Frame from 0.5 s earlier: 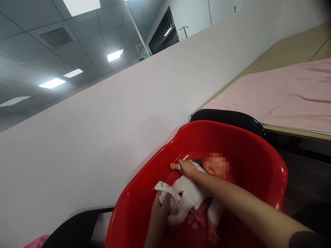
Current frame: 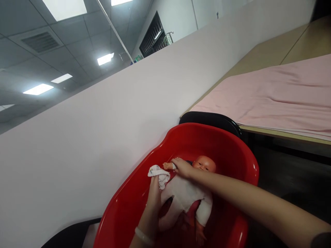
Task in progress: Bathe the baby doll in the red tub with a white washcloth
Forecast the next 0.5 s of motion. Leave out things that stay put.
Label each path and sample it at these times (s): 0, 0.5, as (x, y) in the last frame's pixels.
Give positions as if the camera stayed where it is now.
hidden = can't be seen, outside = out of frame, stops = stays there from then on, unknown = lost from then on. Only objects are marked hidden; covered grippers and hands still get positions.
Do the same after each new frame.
white washcloth: (163, 183) (168, 171)

